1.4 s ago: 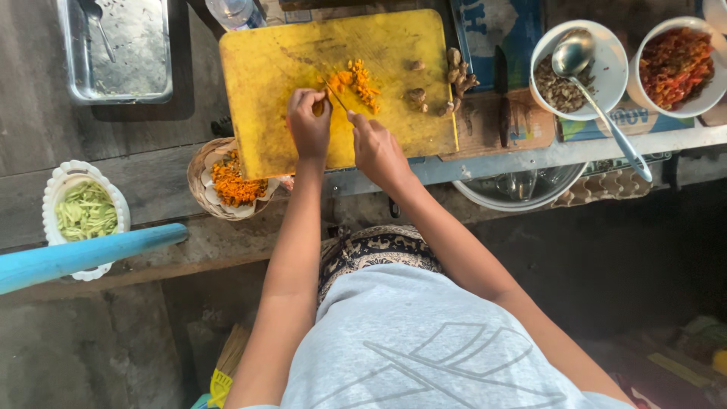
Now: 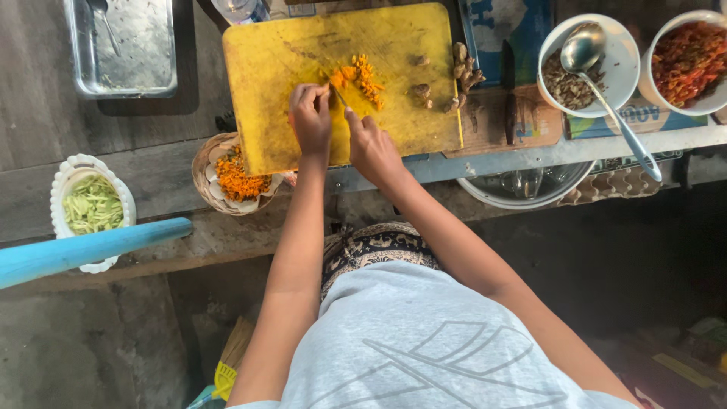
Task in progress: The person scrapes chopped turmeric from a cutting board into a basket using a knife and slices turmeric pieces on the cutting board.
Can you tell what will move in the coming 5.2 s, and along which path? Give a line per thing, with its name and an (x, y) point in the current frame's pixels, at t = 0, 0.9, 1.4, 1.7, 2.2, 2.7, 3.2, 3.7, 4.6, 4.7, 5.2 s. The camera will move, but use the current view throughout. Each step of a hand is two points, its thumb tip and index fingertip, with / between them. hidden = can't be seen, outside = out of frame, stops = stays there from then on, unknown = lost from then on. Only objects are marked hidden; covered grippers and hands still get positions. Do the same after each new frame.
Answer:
small kitchen knife: (343, 101) (346, 100) (342, 104) (347, 99) (343, 103) (343, 103) (346, 107) (432, 85) (324, 108) (346, 95) (356, 105)
small pale-fleshed root piece: (420, 60) (420, 60) (420, 60) (420, 60) (420, 60) (420, 60) (420, 60) (377, 64) (290, 106) (294, 104) (323, 96)
left hand: (325, 91)/(324, 90) (321, 94)/(322, 91) (322, 93)/(322, 90) (323, 93)/(322, 89) (326, 91)/(325, 90) (323, 90)/(321, 89) (325, 93)/(323, 90) (376, 74)/(385, 59) (295, 99)/(287, 95) (308, 99)/(298, 93) (325, 97)/(321, 91)
right hand: (361, 136)/(351, 109) (361, 123)/(356, 108) (361, 143)/(350, 113) (360, 123)/(356, 107) (363, 139)/(353, 110) (361, 127)/(357, 119) (360, 130)/(359, 111) (447, 113)/(444, 98) (342, 138)/(336, 124) (355, 125)/(350, 111) (373, 133)/(370, 120)

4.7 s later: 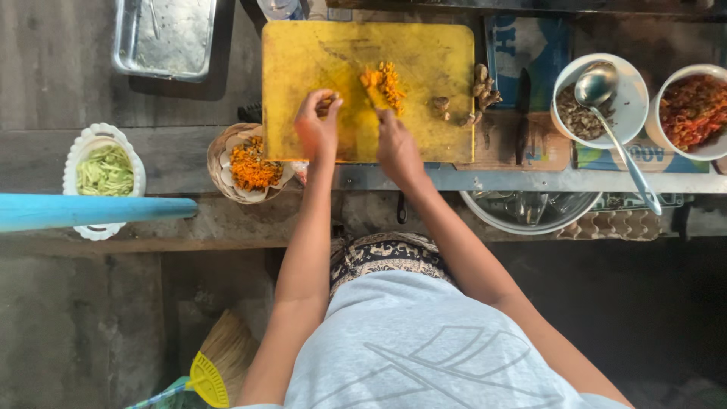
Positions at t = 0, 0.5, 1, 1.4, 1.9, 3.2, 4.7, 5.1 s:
small kitchen knife: (376, 100) (387, 110) (370, 112) (369, 111) (368, 115) (370, 111) stops
small pale-fleshed root piece: (328, 101) (356, 98) stops
left hand: (338, 99)/(330, 93) (355, 99)/(352, 93) (352, 97)/(350, 96) stops
right hand: (381, 129)/(378, 115) (399, 138)/(398, 125) (379, 144)/(378, 125) (382, 143)/(378, 120) (385, 157)/(376, 127) (380, 139)/(378, 122) (380, 139)/(378, 123) (379, 133)/(377, 119)

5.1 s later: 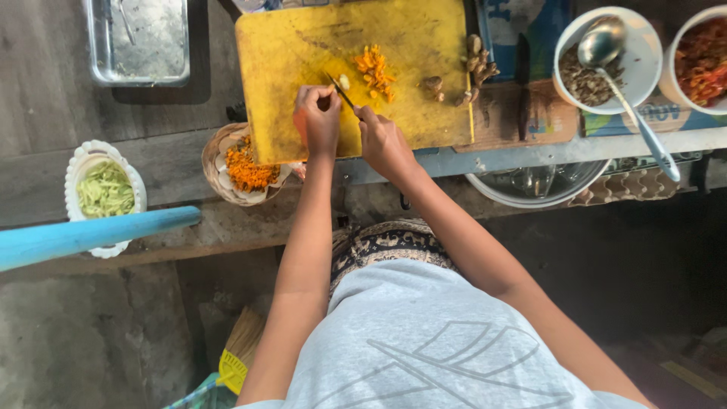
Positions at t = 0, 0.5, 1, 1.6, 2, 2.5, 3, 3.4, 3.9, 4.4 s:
small kitchen knife: (348, 100) (350, 105) (352, 104) (348, 102) (358, 115) (445, 98) (501, 106) (500, 109) (444, 90) (446, 90)
small pale-fleshed root piece: (332, 89) (331, 90) (333, 89) (333, 90) (336, 89) (366, 60) (464, 47) (466, 57) hidden hidden
knobby brown turmeric piece: (432, 84) (432, 84) (432, 84) (432, 84) (432, 84) (432, 84) hidden hidden hidden (401, 68)
left hand: (334, 93)/(330, 92) (333, 92)/(329, 91) (333, 92)/(329, 91) (333, 93)/(330, 93) (334, 90)/(328, 90) (374, 80)/(372, 60) (454, 66)/(463, 43) (451, 71)/(463, 51) (354, 56)/(361, 39) (404, 78)/(402, 59)
right hand: (364, 125)/(360, 110) (366, 135)/(364, 117) (371, 128)/(367, 117) (366, 122)/(360, 114) (376, 135)/(373, 123) (452, 130)/(451, 116) (504, 134)/(507, 120) (503, 131)/(506, 115) (453, 121)/(454, 104) (459, 125)/(460, 108)

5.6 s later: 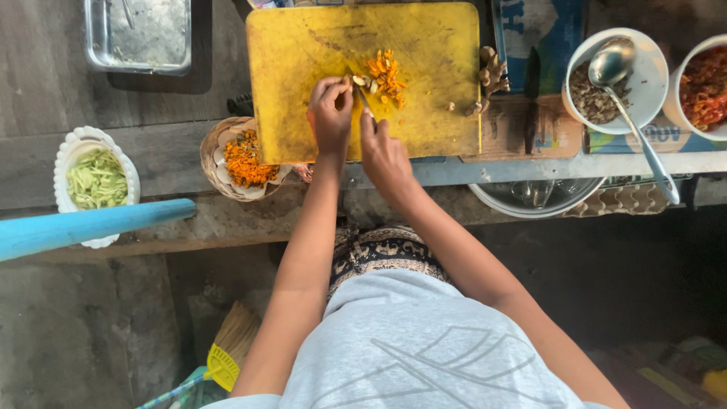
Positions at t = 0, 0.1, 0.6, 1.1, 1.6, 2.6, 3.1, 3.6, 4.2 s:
right hand: (376, 143)/(370, 110) (378, 140)/(373, 110) (376, 138)/(377, 120) (382, 135)/(382, 116) (385, 138)/(384, 118) (382, 131)/(379, 113) (378, 114)/(378, 104) (383, 126)/(381, 116) (377, 134)/(373, 108)

